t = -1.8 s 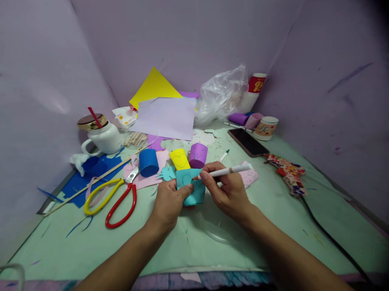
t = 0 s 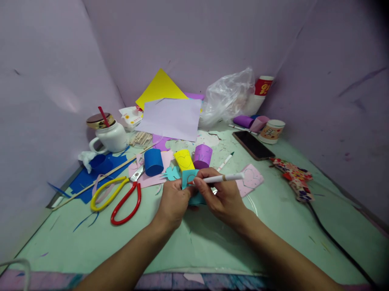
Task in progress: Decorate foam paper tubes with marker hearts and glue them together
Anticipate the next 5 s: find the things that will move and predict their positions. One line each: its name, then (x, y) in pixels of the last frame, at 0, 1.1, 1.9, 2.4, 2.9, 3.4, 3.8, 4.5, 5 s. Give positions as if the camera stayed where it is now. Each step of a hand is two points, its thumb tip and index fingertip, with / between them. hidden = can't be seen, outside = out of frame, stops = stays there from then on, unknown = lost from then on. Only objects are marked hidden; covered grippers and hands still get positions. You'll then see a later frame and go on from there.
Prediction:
white marker with orange tip: (218, 179) (227, 172) (232, 168) (232, 169) (228, 173) (226, 175) (222, 178) (252, 173) (222, 181)
left hand: (201, 183)/(198, 190) (205, 185)/(201, 186) (201, 184)/(196, 184) (199, 181)/(193, 179) (198, 180)/(192, 179) (200, 180)/(196, 179) (199, 181)/(195, 180) (200, 181)/(194, 178) (205, 184)/(200, 182)
right hand: (198, 182)/(196, 185) (209, 174)/(207, 178) (213, 168)/(211, 172) (214, 170)/(211, 173) (210, 175)/(207, 179) (207, 177)/(205, 182) (204, 182)/(202, 186) (226, 165)/(221, 163) (201, 182)/(211, 168)

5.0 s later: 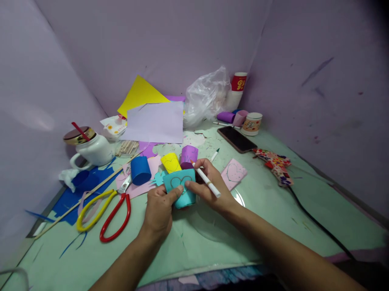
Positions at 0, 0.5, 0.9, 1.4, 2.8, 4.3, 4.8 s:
teal foam tube: (181, 188) (183, 201) (181, 203) (179, 208) (179, 211) stops
white marker with orange tip: (206, 180) (202, 186) (232, 174) (203, 204) (200, 206) (199, 209) (201, 207)
left hand: (188, 187)/(185, 185) (186, 194)/(183, 197) (182, 196)/(179, 199) (180, 200)/(170, 205) (179, 203)/(176, 204) stops
right hand: (186, 185)/(195, 169) (185, 197)/(189, 179) (211, 171)/(200, 178) (181, 209)/(181, 211) (178, 211)/(179, 212) (178, 215)/(180, 217) (181, 212)/(185, 219)

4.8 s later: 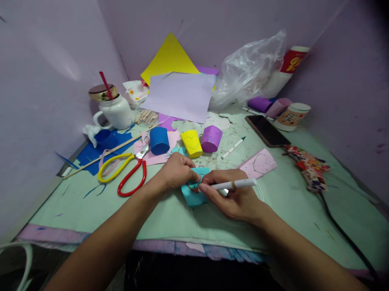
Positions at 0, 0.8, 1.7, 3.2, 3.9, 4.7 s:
teal foam tube: (196, 187) (196, 185) (204, 157) (205, 158) (208, 159) (206, 164)
white marker with orange tip: (225, 186) (243, 178) (235, 159) (234, 164) (250, 170) (235, 174)
left hand: (198, 180)/(196, 181) (199, 178)/(192, 179) (184, 137)/(182, 145) (220, 175)/(215, 162) (223, 174)/(211, 175) (219, 179)/(211, 180)
right hand: (202, 186)/(204, 193) (217, 175)/(214, 179) (211, 166)/(215, 152) (207, 169)/(214, 151) (231, 163)/(236, 155) (223, 165)/(222, 160)

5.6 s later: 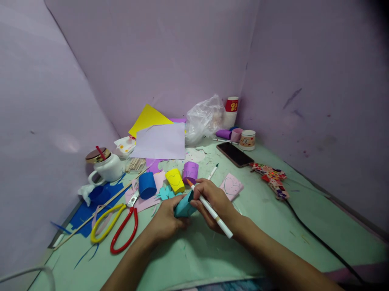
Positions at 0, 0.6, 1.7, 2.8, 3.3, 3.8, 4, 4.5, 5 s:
teal foam tube: (185, 205) (186, 201) (187, 193) (186, 192) (186, 189) (185, 189) (184, 188) (187, 185) (186, 184)
white marker with orange tip: (210, 209) (210, 208) (219, 189) (222, 184) (211, 194) (219, 187) (224, 189) (210, 194) (214, 190)
left hand: (191, 221)/(195, 209) (195, 208)/(194, 206) (192, 201)/(191, 201) (190, 201)/(189, 201) (191, 200)/(190, 195) (190, 199)/(189, 194) (186, 193)/(189, 195) (185, 192)/(188, 190) (186, 192)/(187, 187)
right hand: (193, 201)/(194, 200) (193, 202)/(199, 198) (200, 186)/(200, 190) (205, 180)/(205, 185) (194, 195)/(193, 197) (201, 186)/(201, 191) (203, 187)/(202, 193) (193, 194)/(193, 198) (197, 190)/(197, 194)

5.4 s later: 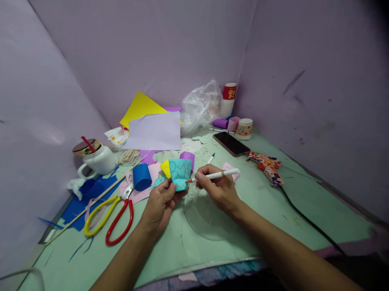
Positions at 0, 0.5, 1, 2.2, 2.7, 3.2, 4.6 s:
teal foam tube: (180, 175) (177, 174) (187, 182) (183, 182) (188, 184) (184, 187) (180, 186)
white marker with orange tip: (213, 175) (215, 177) (217, 174) (218, 172) (213, 177) (206, 184) (216, 172)
left hand: (179, 183)/(182, 176) (172, 182)/(179, 180) (179, 187)/(188, 187) (184, 190)/(187, 183) (188, 192)/(190, 180) (189, 198)/(186, 187) (186, 193)/(182, 183)
right hand: (195, 176)/(196, 182) (200, 173)/(199, 179) (198, 173)/(199, 166) (203, 169)/(200, 176) (195, 176)/(196, 171) (194, 180)/(192, 176) (201, 169)/(199, 176)

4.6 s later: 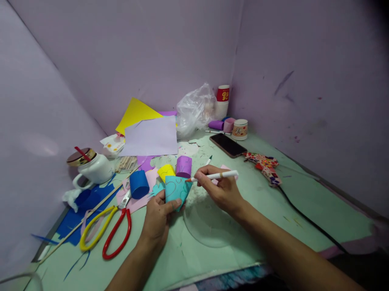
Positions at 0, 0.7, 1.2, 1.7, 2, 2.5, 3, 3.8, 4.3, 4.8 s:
teal foam tube: (177, 192) (176, 191) (175, 190) (176, 189) (176, 189) (182, 191) (185, 191) (177, 185) stops
white marker with orange tip: (213, 176) (207, 185) (206, 189) (203, 190) (209, 185) (207, 180) (209, 178) (204, 187) (208, 183) (211, 178)
left hand: (183, 200)/(180, 189) (182, 200)/(180, 191) (182, 197)/(179, 189) (184, 196)/(180, 189) (184, 197)/(179, 188) (190, 201)/(187, 190) (193, 206)/(192, 198) (187, 199)/(186, 192) stops
right hand: (197, 174)/(196, 182) (190, 184)/(189, 190) (190, 187)/(187, 193) (186, 190)/(185, 196) (194, 181)/(191, 186) (193, 179)/(191, 175) (197, 175)/(195, 171) (187, 190)/(186, 192) (191, 185)/(189, 189) (195, 179)/(192, 187)

